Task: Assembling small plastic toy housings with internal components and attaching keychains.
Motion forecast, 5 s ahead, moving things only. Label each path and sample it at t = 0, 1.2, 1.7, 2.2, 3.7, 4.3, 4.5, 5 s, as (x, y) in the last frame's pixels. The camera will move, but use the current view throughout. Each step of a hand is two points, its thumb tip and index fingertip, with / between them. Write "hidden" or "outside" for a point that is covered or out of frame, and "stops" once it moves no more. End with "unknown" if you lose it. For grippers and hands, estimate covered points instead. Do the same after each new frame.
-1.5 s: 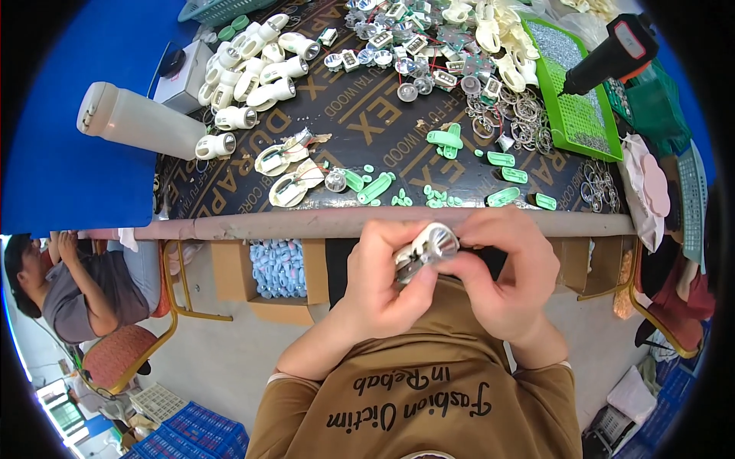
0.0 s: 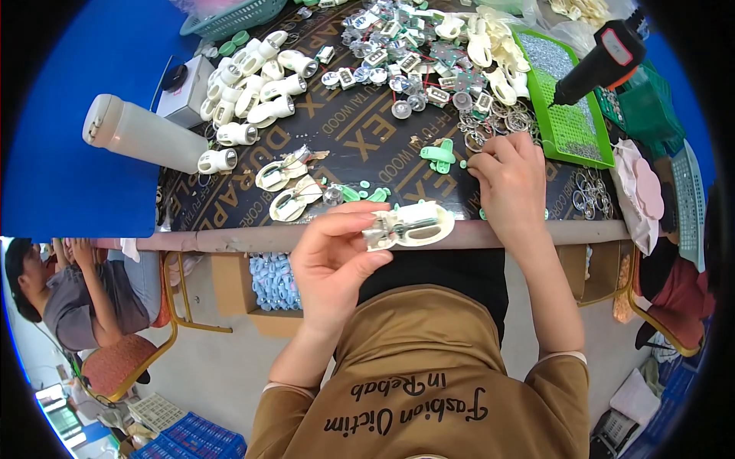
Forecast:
cream flashlight housing half with electronics: (411, 226) (429, 215) (424, 217) (404, 221) (399, 224) (403, 236) (410, 240) (417, 244)
small green button: hidden (438, 233) (429, 228) hidden hidden hidden (414, 257) (422, 261)
metal keyring with chain: hidden hidden hidden hidden (524, 152) (492, 218) (483, 227) (459, 233)
left hand: (388, 259)/(368, 219) (421, 257)/(404, 234) (425, 260)/(411, 239) (391, 252)/(373, 226) (384, 249)/(366, 228) (392, 270)/(367, 247) (402, 275)/(379, 259) (412, 281)/(389, 264)
right hand: (482, 171)/(481, 166) (464, 252)/(465, 228) (467, 261)/(462, 224) (482, 215)/(470, 189) (530, 145)/(535, 145) (482, 223)/(491, 213) (472, 237)/(484, 224) (467, 236)/(480, 231)

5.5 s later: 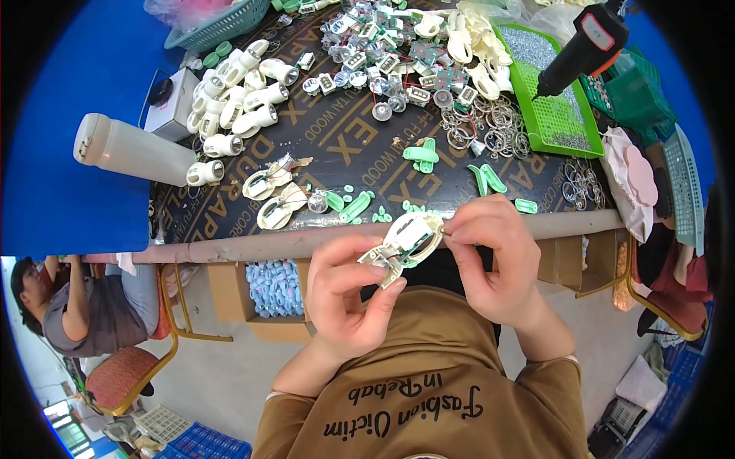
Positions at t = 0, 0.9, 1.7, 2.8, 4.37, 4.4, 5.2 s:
cream flashlight housing half with electronics: (404, 244) (389, 232) (374, 173) (386, 166) (402, 214) (403, 215) (411, 213)
small green button: (410, 262) (394, 251) hidden hidden hidden hidden hidden
metal keyring with chain: (446, 233) (441, 213) hidden hidden hidden hidden hidden
left hand: (400, 282)/(375, 269) (385, 271)/(357, 255) (371, 206)/(346, 188) (374, 200)/(348, 180) (412, 240)/(370, 191) (412, 241)/(370, 191) (405, 233)/(396, 196)
right hand: (454, 237)/(458, 233) (453, 230)/(468, 205) (521, 92)/(514, 79) outside (474, 200)/(451, 185) (473, 201)/(447, 185) (461, 197)/(431, 181)

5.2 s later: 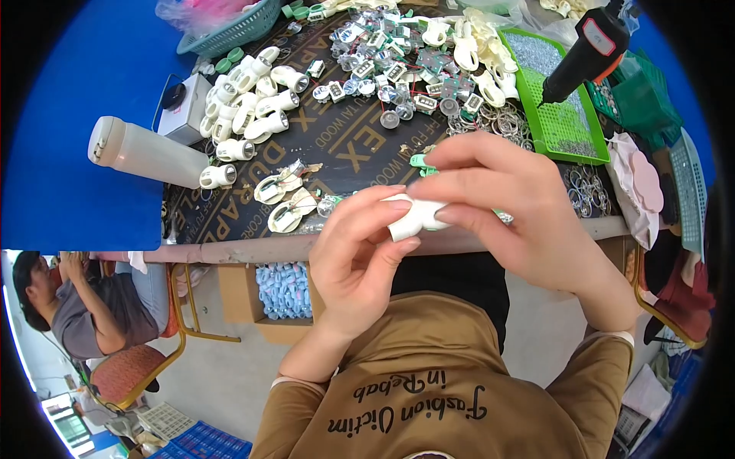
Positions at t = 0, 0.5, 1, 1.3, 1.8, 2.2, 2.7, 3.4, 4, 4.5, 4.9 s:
cream flashlight housing half with electronics: (416, 220) (390, 256) (353, 248) (359, 224) (398, 214) (396, 215) (390, 217) (406, 258) (406, 254) (403, 263) (405, 257)
metal keyring with chain: hidden hidden (424, 202) (446, 197) (464, 198) (464, 207) (435, 240) (430, 248) (436, 254) (429, 247) (430, 245)
cream housing cover half: (418, 216) (392, 251) (353, 244) (359, 220) (398, 211) (396, 212) (390, 214) (403, 265) (404, 267) (402, 263) (404, 257)
left hand: (410, 239)/(401, 203) (408, 280)/(410, 211) (380, 270)/(377, 214) (390, 234)/(377, 192) (424, 224)/(413, 185) (428, 226)/(414, 187) (429, 236)/(409, 189) (400, 282)/(429, 216) (419, 286)/(413, 228) (403, 262)/(424, 233) (399, 245)/(423, 228)
right hand: (464, 205)/(435, 189) (424, 242)/(403, 226) (439, 214)/(440, 208) (455, 183)/(454, 181) (488, 183)/(478, 187) (488, 194)/(478, 194) (442, 244)/(445, 237) (445, 254)/(454, 250) (450, 262)/(458, 261) (442, 260)/(446, 250) (441, 261)/(445, 247)

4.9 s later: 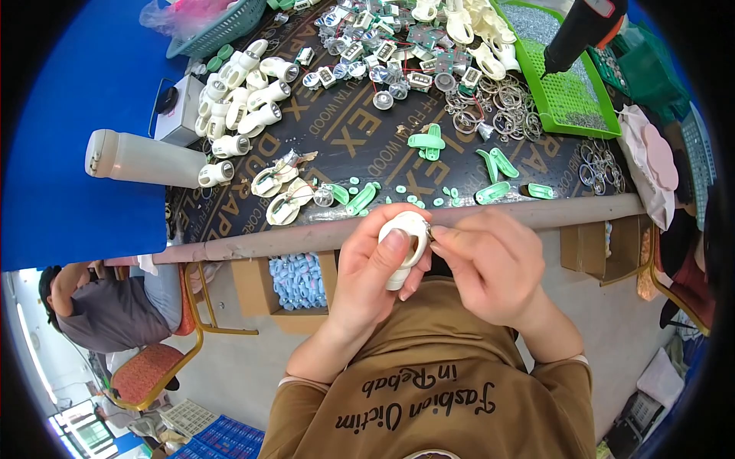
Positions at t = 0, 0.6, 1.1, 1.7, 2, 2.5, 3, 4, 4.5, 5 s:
cream flashlight housing half with electronics: (403, 244) (424, 231) (420, 242) (436, 251) (444, 260) (410, 232) (198, 97) (199, 132) stops
cream housing cover half: (402, 244) (425, 243) (420, 251) (434, 243) (444, 254) (409, 228) (198, 97) (199, 132) stops
cream flashlight housing half with wired reflector: (274, 178) (274, 178) (274, 178) (274, 178) (274, 178) (274, 178) (274, 178) (279, 153) (415, 249) (417, 234)
left hand: (394, 232)/(422, 212) (428, 266)/(412, 207) (431, 266)/(413, 220) (447, 270)/(439, 214) (443, 274)/(430, 222) (414, 247)/(397, 209) (206, 102)/(193, 93) (288, 172)/(284, 145) (436, 278)/(443, 229) (437, 257)/(439, 220)
right hand: (443, 247)/(444, 232) (445, 254)/(441, 213) (431, 257)/(430, 223) (491, 242)/(466, 190) (471, 278)/(450, 230) (461, 237)/(443, 194) (474, 224)/(469, 193) (501, 209)/(496, 188) (473, 189)/(434, 196) (477, 248)/(471, 227)

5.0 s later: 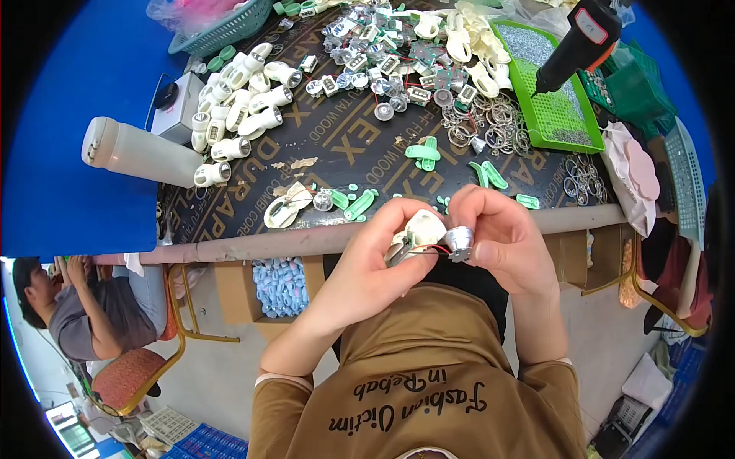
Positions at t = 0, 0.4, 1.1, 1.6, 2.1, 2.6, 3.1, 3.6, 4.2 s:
cream flashlight housing half with wired reflector: (417, 238) (419, 239) (414, 238) (411, 237) (414, 239) (419, 243) (412, 269) (421, 276) (416, 310)
left hand: (434, 259)/(436, 226) (441, 259)/(439, 227) (425, 233)/(432, 232) (423, 235)/(426, 225) (425, 257)/(415, 218) (428, 261)/(414, 225) (413, 281)/(401, 245) (426, 292)/(409, 256) (408, 321)/(409, 283)
right hand: (474, 250)/(468, 231) (486, 238)/(475, 222) (458, 214)/(460, 207) (449, 233)/(452, 224) (445, 236)/(451, 228) (453, 240)/(460, 234) (428, 286)/(454, 242) (430, 293)/(447, 249) (433, 309)/(425, 289)

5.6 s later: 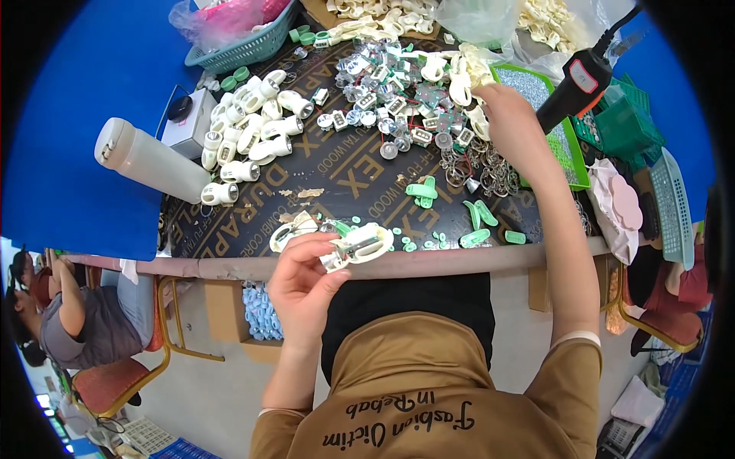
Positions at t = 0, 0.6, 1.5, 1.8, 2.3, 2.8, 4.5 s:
cream flashlight housing half with wired reflector: (358, 247) (354, 248) (379, 247) (386, 248) (399, 252) (406, 267) (360, 241)
cream housing cover half: (433, 67) (427, 71) (561, 230) (544, 249) (546, 250) (420, 262) (509, 197)
left hand: (347, 273)/(328, 249) (345, 274)/(327, 249) (367, 271)/(350, 245) (374, 273)/(356, 246) (383, 277)/(370, 248) (402, 292)/(374, 241) (351, 268)/(328, 241)
right hand: (494, 110)/(477, 93) (445, 69)/(436, 62) (563, 228)/(561, 218) (561, 260)/(554, 241) (553, 263)/(558, 247) (461, 266)/(444, 249) (462, 239)/(454, 234)

